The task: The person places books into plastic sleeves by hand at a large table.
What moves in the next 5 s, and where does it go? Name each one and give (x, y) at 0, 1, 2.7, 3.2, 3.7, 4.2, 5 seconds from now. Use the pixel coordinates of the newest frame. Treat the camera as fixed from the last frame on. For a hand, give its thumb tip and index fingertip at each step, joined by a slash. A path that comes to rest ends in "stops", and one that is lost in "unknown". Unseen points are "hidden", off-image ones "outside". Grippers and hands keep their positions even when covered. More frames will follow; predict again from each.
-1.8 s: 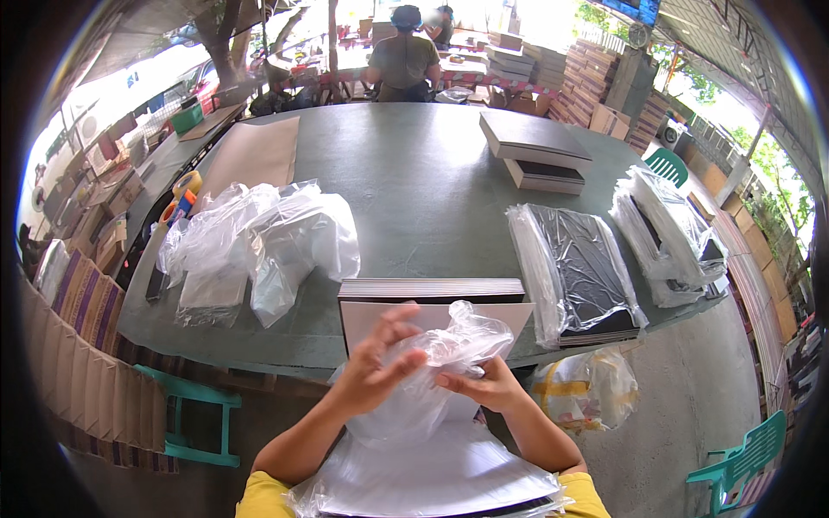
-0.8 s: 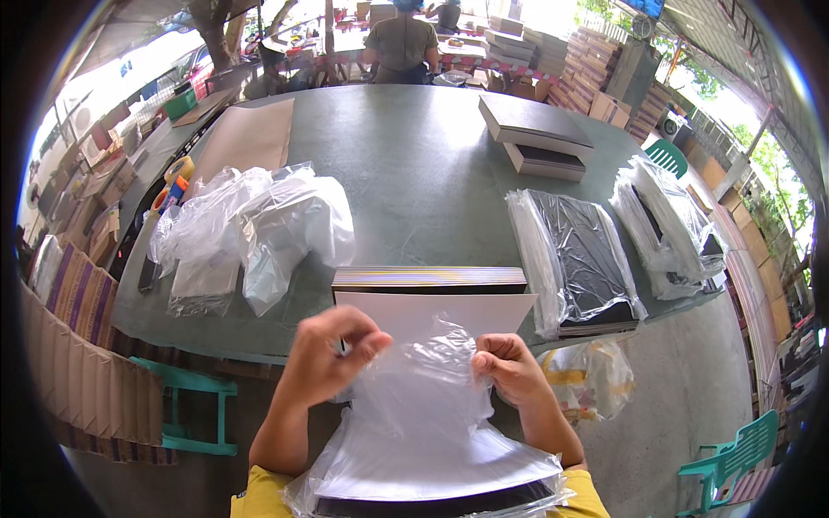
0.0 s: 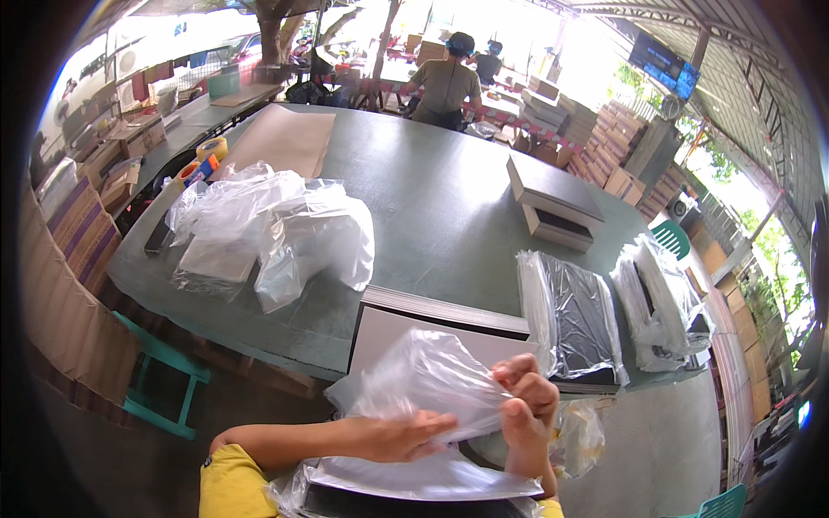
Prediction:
clear plastic sleeve: (425, 386) (406, 417) (503, 392) (442, 353) (424, 419) (410, 478) (395, 481)
black and white board: (434, 363) (434, 363) (434, 363) (419, 390) (431, 438) (409, 481) (396, 484)
left hand: (443, 456)/(449, 429) (404, 382)/(415, 384) (390, 433)/(382, 430) (339, 329)/(369, 299) (328, 400)/(356, 388) (310, 417)/(316, 414) (310, 424)/(311, 420)
right hand: (500, 411)/(498, 399) (454, 446)/(464, 442) (573, 357)/(583, 335) (549, 383)/(541, 348) (501, 432)/(492, 422) (460, 437)/(461, 437) (426, 456)/(418, 450)

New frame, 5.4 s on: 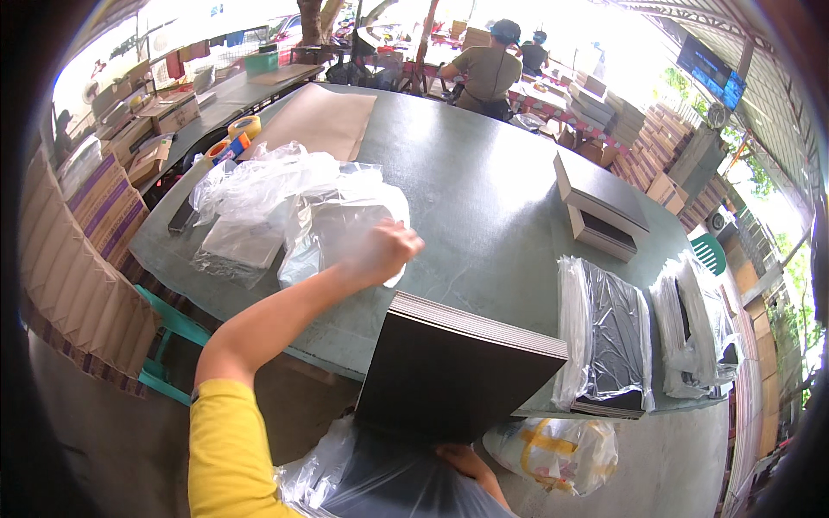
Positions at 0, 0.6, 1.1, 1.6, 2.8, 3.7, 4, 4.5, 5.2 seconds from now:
clear plastic sleeve: hidden (376, 227) (367, 216) (363, 371) (459, 396) (445, 416) (437, 406) (452, 412) (453, 466)
left hand: (404, 252)/(405, 252) (384, 213)/(386, 214) (358, 168)/(358, 151) (364, 453)/(365, 445) (465, 440)/(474, 405) (460, 456)/(453, 448) (362, 366)/(358, 368) (462, 468)/(473, 449) (468, 431)/(472, 438)
right hand: (436, 452)/(433, 447) (435, 451)/(432, 446) (436, 450)/(432, 445) (438, 463)/(432, 444) (473, 433)/(475, 434) (476, 437)/(471, 435) (552, 430)/(533, 442) (507, 484)/(516, 461) (461, 515)/(451, 505)

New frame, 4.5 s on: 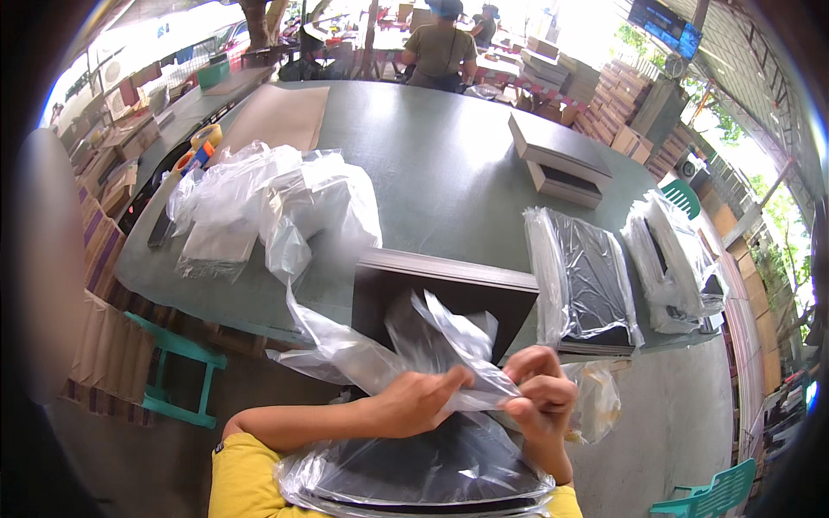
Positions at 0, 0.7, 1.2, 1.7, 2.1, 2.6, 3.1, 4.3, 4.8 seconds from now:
clear plastic sleeve: (434, 356) (444, 410) (454, 407) (484, 361) (466, 362) (475, 337) (438, 321) (438, 426) (411, 447)
black and white board: (440, 317) (440, 317) (440, 317) (440, 317) (440, 317) (440, 317) (426, 350) (439, 428) (412, 447)
left hand: (457, 415)/(464, 395) (449, 367)/(456, 375) (417, 424)/(414, 421) (396, 410)/(401, 403) (371, 390)/(378, 376) (378, 364)/(379, 358) (336, 315)/(364, 268) (352, 388)/(351, 386) (343, 437)/(366, 438)
right hand: (499, 417)/(504, 392) (464, 461)/(453, 455) (487, 424)/(487, 400) (532, 374)/(532, 358) (521, 392)/(520, 387) (577, 324)/(580, 295) (549, 333)/(538, 301) (464, 409)/(466, 405) (566, 458)/(510, 463)

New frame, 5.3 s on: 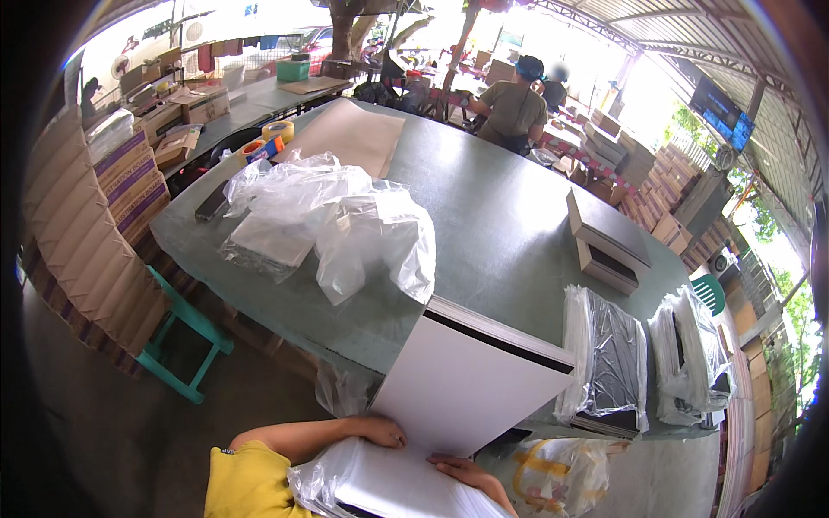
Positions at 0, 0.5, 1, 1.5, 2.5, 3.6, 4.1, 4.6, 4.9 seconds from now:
clear plastic sleeve: hidden hidden (471, 407) (431, 404) (450, 394) (447, 426) (444, 439) (427, 463) (418, 448)
left hand: (398, 448)/(401, 446) (473, 390)/(489, 386) (470, 382)/(480, 372) (396, 365)/(402, 360) (396, 386)/(386, 381) (423, 394)/(416, 392) (392, 364)/(394, 348) (369, 443)/(393, 435) (362, 453)/(362, 437)
right hand: (435, 469)/(428, 464) (480, 421)/(473, 408) (449, 423)/(446, 409) (440, 446)/(444, 427) (478, 427)/(469, 436) (484, 416)/(450, 425) (470, 460)/(453, 469) (461, 497)/(444, 487) (441, 483)/(438, 465)

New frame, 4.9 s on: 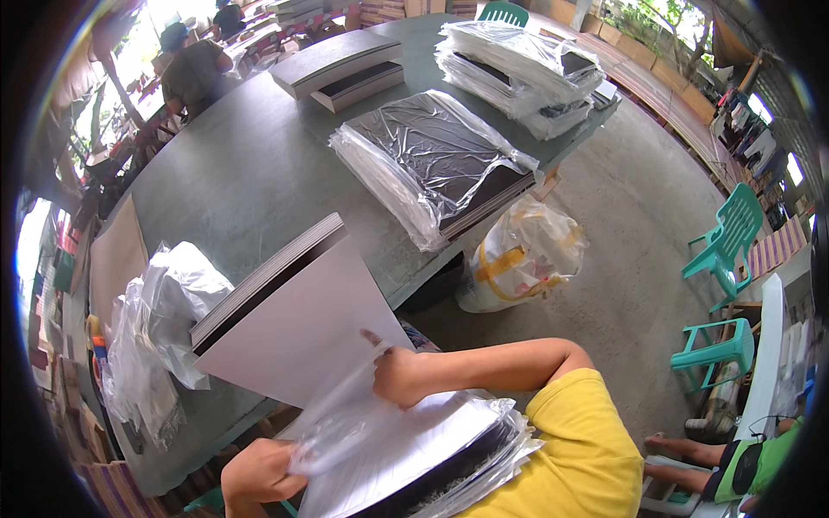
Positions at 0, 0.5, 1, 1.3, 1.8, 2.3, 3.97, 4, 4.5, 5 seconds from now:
clear plastic sleeve: (339, 421) (325, 403) (264, 365) (292, 334) (331, 377) (398, 433) (382, 456) (390, 456) (437, 462) (405, 428)
black and white board: (311, 330) (311, 330) (311, 330) (317, 342) (345, 389) (400, 434) (381, 453) (387, 454) (438, 462) (405, 428)
left hand: (306, 475)/(296, 463) (303, 447)/(290, 443) (166, 405)/(143, 392) (206, 400)/(193, 371) (236, 440)/(232, 400) (323, 434)/(324, 422) outside outside (365, 415)/(371, 406) (359, 409)/(361, 401)
right hand: (410, 406)/(394, 392) (386, 386)/(374, 377) (381, 304)/(340, 278) (396, 262)/(361, 234) (415, 319)/(387, 313) (426, 344)/(423, 346) (495, 414)/(460, 441) (507, 447)/(468, 475) (399, 396)/(397, 395) (388, 383)/(387, 384)

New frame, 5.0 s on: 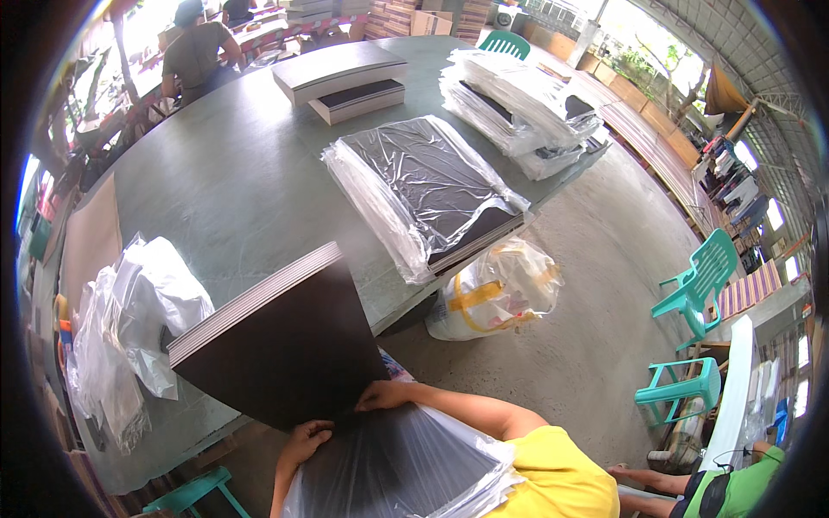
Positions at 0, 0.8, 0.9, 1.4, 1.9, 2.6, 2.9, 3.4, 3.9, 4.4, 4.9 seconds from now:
clear plastic sleeve: hidden (162, 297) (161, 295) (158, 293) (146, 293) (157, 291) (146, 271) (145, 282) (200, 408) (291, 444) (261, 415)
left hand: (330, 433)/(331, 424) (183, 293)/(179, 286) (171, 288)/(168, 282) (170, 292)/(167, 277) (120, 237)/(121, 240) (157, 269)/(154, 270) (115, 230)/(118, 231) (115, 241)/(117, 238) (275, 454)/(270, 442) (297, 404)/(292, 395) (215, 383)/(218, 380)
right hand: (361, 409)/(358, 410) (371, 406)/(367, 406) (370, 407)/(366, 407) (368, 405)/(365, 407) (371, 406)/(368, 407) (375, 405)/(372, 406) (372, 403)/(369, 407) (371, 404)/(366, 405) (372, 408)/(364, 407) (330, 351)/(291, 368) (332, 395)/(324, 393)

